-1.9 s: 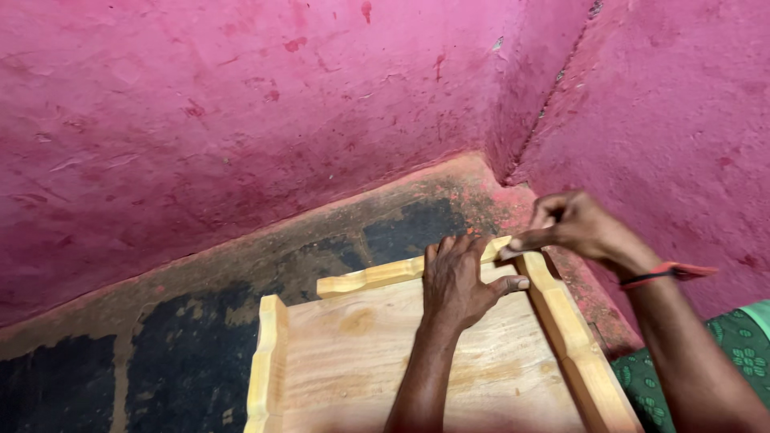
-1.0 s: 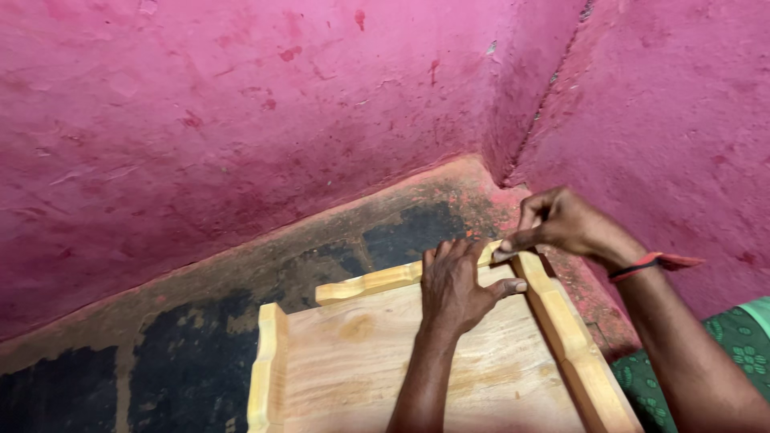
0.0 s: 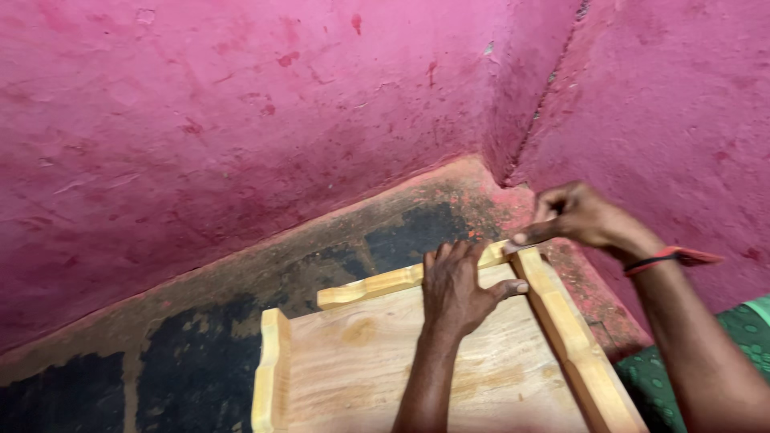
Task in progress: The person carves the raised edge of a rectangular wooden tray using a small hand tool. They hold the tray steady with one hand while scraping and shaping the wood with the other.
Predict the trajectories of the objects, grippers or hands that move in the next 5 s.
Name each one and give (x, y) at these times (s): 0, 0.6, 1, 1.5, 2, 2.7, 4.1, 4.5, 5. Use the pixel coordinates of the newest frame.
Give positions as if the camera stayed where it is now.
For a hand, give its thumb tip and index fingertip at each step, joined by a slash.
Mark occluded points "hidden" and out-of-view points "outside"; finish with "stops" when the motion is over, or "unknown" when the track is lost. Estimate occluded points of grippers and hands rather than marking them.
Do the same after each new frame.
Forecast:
small brown sandpaper strip: (513, 247) (509, 249) (517, 243) (503, 258) (501, 264) (502, 268) (521, 275) (529, 290) (538, 303)
left hand: (536, 292)/(488, 240) (535, 294)/(486, 244) (534, 295)/(484, 244) (536, 293)/(487, 243) (531, 294)/(483, 242) (533, 292)/(487, 241) (527, 297)/(484, 239) (523, 289)/(487, 235) (519, 289)/(486, 235)
right hand: (520, 239)/(544, 241) (517, 241)/(542, 242) (518, 235)/(537, 232) (519, 250)/(542, 247) (515, 248)/(542, 246) (518, 259)/(542, 254) (528, 264)/(561, 263) (533, 279)/(558, 276) (533, 290)/(567, 281)

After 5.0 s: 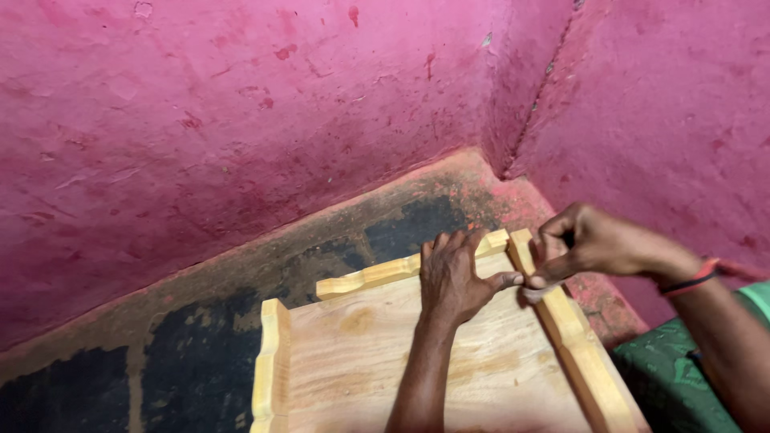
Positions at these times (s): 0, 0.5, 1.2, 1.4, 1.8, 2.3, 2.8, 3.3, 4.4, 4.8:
small brown sandpaper strip: (533, 292) (484, 238) (495, 272) (487, 270) (528, 307) (507, 290) (518, 299) (517, 258) (538, 227) (544, 232)
left hand: (515, 279)/(482, 227) (495, 244)/(487, 227) (502, 274)/(493, 257) (498, 272)/(486, 251) (536, 310)/(523, 268) (513, 297)/(497, 265) (525, 296)/(505, 252) (517, 284)/(508, 244) (513, 247)/(504, 238) (523, 257)/(517, 254)
right hand: (529, 279)/(562, 269) (512, 211)/(512, 222) (545, 218)/(515, 231) (544, 215)/(517, 236) (543, 214)/(516, 236) (543, 214)/(515, 239) (546, 213)/(521, 234) (547, 215)/(522, 230) (533, 216)/(540, 221) (541, 231)/(544, 232)

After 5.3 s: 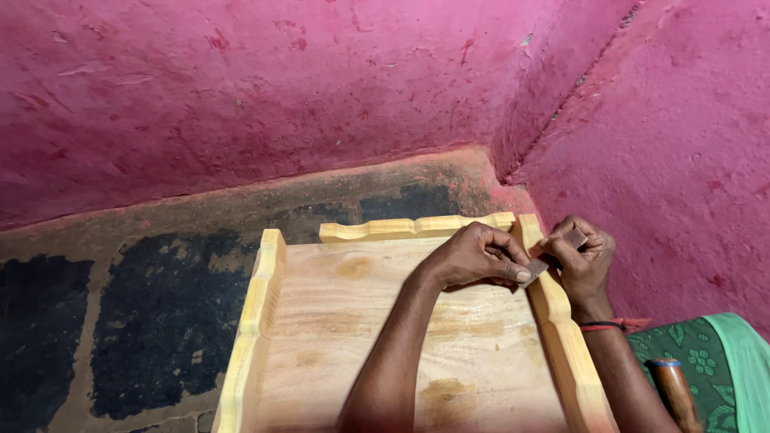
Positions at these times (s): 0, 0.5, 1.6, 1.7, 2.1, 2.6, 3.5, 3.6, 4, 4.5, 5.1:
small brown sandpaper strip: (547, 259) (540, 212) (548, 226) (547, 224) (551, 227) (547, 226) (532, 236) (534, 235) (533, 237) (535, 235) (536, 257)
left hand: (528, 276)/(527, 268) (514, 230)/(508, 229) (525, 250)/(520, 244) (523, 240)/(517, 236) (524, 245)/(518, 240) (519, 241)/(510, 238) (517, 243)/(508, 239) (519, 244)/(514, 240) (519, 241)/(513, 239) (518, 241)/(511, 234) (530, 262)/(522, 257)
right hand: (554, 236)/(550, 244) (544, 217)/(544, 216) (548, 226)/(546, 229) (548, 224)/(544, 226) (550, 227)/(550, 233) (552, 227)/(553, 227) (559, 231)/(558, 227) (560, 231)/(556, 229) (565, 229)/(555, 224) (560, 228)/(551, 225) (559, 231)/(543, 241)

